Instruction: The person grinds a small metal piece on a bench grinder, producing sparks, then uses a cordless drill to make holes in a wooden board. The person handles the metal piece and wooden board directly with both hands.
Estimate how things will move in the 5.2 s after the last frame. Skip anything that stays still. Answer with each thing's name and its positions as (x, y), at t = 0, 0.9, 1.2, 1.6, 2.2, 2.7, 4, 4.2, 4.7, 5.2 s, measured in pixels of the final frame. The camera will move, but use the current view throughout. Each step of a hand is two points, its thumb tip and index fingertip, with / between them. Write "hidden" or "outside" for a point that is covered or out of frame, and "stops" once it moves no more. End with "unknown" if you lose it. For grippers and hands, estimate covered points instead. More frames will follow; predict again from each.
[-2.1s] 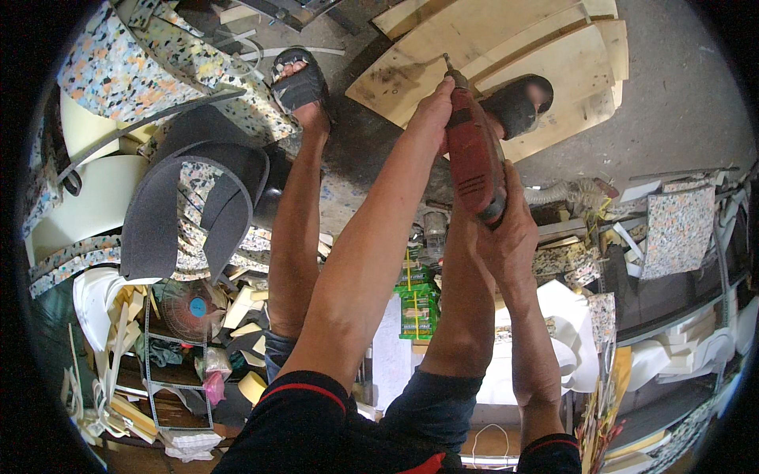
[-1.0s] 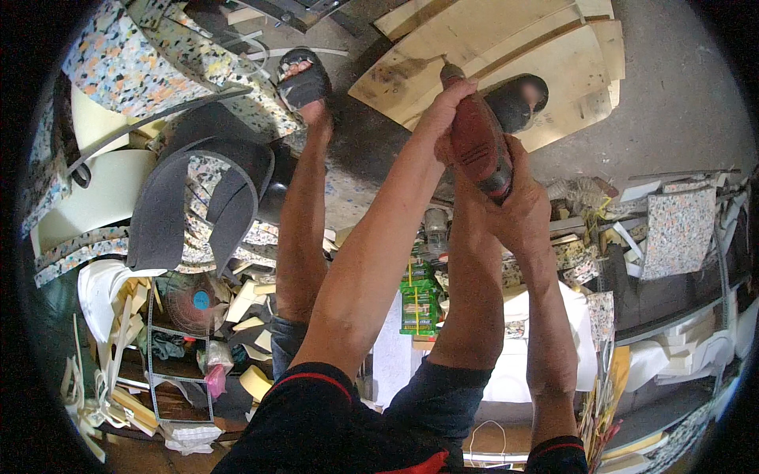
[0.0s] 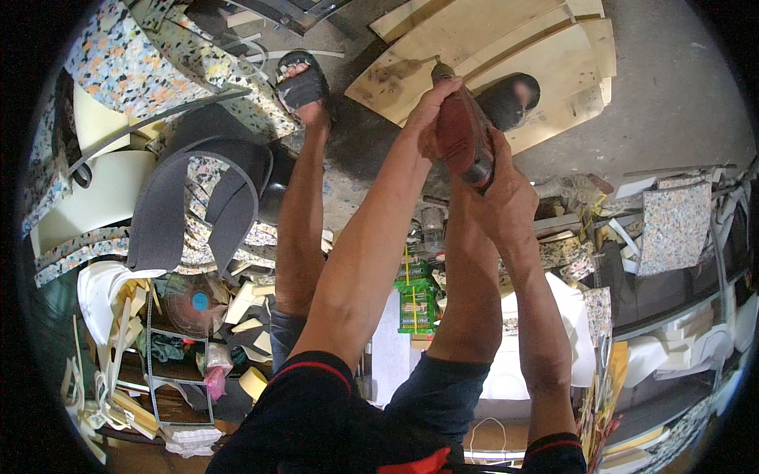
red electric drill: (463, 130) (463, 122) (462, 120) (462, 121) (466, 168) (416, 192) (417, 171) stops
left hand: (459, 79)/(466, 89) (452, 70)/(469, 77) (452, 71)/(470, 78) (455, 70)/(470, 79) (429, 90)/(465, 103) (409, 114)/(421, 128) (405, 113)/(417, 127) (404, 114)/(419, 126) stops
right hand: (461, 175)/(497, 133) (473, 171)/(496, 116) (471, 170)/(494, 116) (466, 164)/(495, 115) (481, 238)/(507, 183) (451, 249)/(443, 198) (452, 224)/(439, 174) stops

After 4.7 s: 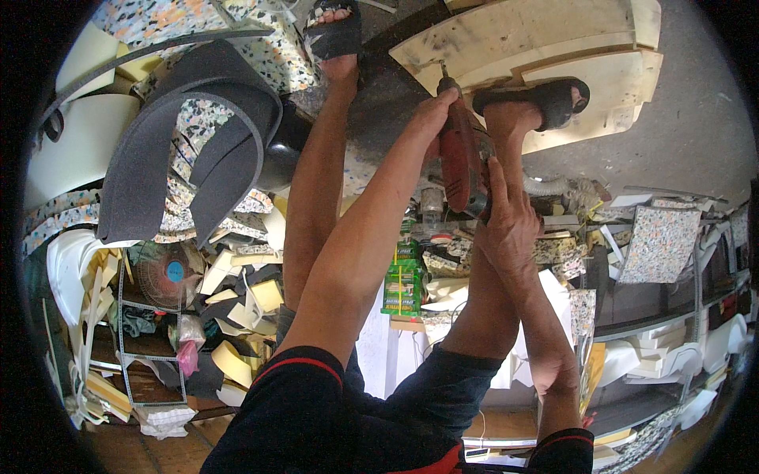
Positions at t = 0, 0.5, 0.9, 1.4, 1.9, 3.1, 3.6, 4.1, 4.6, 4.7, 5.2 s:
red electric drill: (463, 152) (462, 152) (458, 147) (458, 144) (457, 142) (452, 147) (457, 140) (461, 144) (513, 197) (514, 209) (494, 191)
curved plywood board: (524, 68) (524, 68) (524, 68) (524, 68) (524, 68) (524, 68) (524, 68) (533, 59) (543, 75) (541, 84) (529, 86)
left hand: (452, 88)/(462, 101) (454, 85)/(460, 99) (465, 95)/(471, 113) (463, 92)/(472, 106) (456, 90)/(468, 105) (457, 98)/(468, 106) (457, 91)/(470, 102) (419, 53)/(400, 50) (442, 91)/(427, 85) (439, 100)/(424, 96) (423, 86)/(413, 87)
right hand: (494, 215)/(495, 158) (495, 215)/(496, 158) (491, 206)/(495, 147) (496, 198)/(497, 136) (495, 193)/(494, 132) (483, 197)/(484, 141) (488, 192)/(486, 135) (496, 208)/(495, 149) (518, 266)/(537, 222) (517, 272)/(540, 232) (499, 245)/(523, 213)

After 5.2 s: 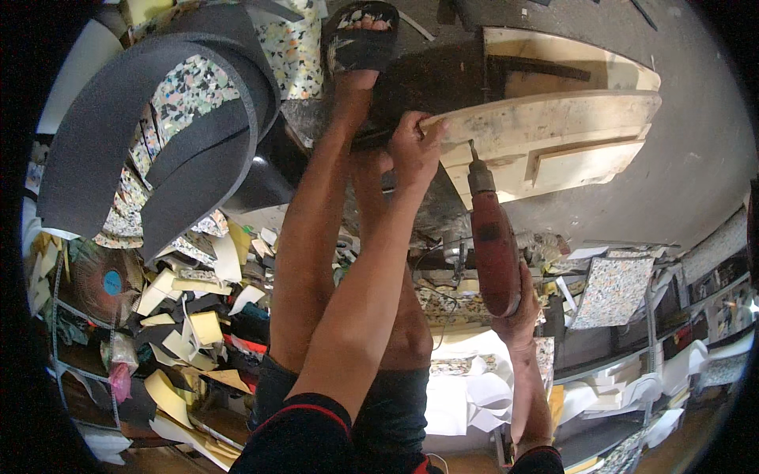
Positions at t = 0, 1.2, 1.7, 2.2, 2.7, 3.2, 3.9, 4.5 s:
red electric drill: (495, 243) (470, 199) (486, 199) (486, 193) (486, 188) (482, 184) (481, 178) (488, 182)
curved plywood board: (543, 142) (538, 120) stops
left hand: (446, 124)/(430, 122) (466, 114)/(459, 133) (493, 130)/(478, 140) (487, 119)/(474, 133) (494, 125)/(479, 135) (493, 123)/(478, 132) (434, 102)/(439, 124) (435, 84)/(433, 96)
right hand: (494, 297)/(524, 266) (492, 264)/(507, 213) (523, 256)/(520, 207) (526, 234)/(522, 186) (522, 231)/(517, 186) (519, 235)/(516, 181) (512, 239)/(512, 180) (523, 238)/(517, 182)

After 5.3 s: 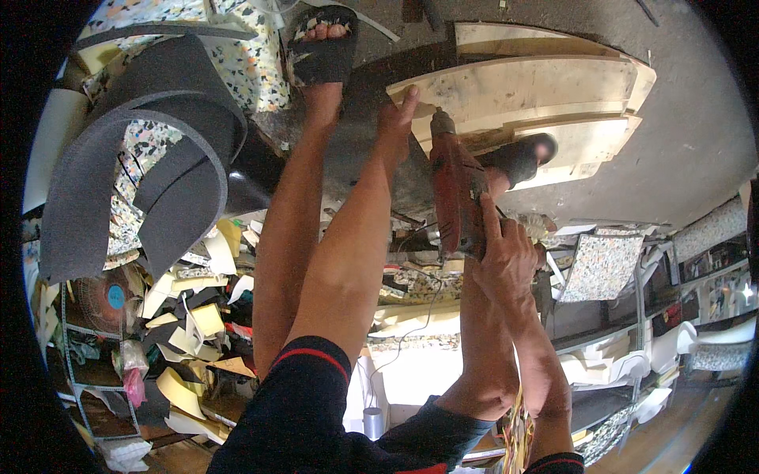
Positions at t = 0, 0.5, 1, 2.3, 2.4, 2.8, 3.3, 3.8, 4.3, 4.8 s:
red electric drill: (457, 190) (462, 198) (463, 197) (495, 303) (474, 294) (395, 275) (382, 285) (388, 302) (396, 291) (387, 301)
curved plywood board: (519, 116) (528, 119) (524, 116) (529, 172) (529, 172) (483, 196) (509, 269) (555, 254) (536, 265) (521, 269)
left hand: (418, 89)/(416, 90) (401, 100)/(416, 115) (399, 101)/(418, 123) (380, 44)/(364, 53) (389, 44)/(371, 52) (431, 72)/(421, 64) (444, 154)/(440, 135) (472, 276)/(480, 260) (475, 325)/(497, 312) (461, 337)/(482, 328)
right hand: (488, 250)/(488, 194) (492, 258)/(489, 211) (479, 261)/(495, 209) (460, 356)/(513, 331) (438, 351)/(484, 325) (375, 320)/(403, 307) (362, 328)/(381, 315) (366, 339)/(391, 326) (372, 337)/(386, 325) (368, 340)/(377, 327)

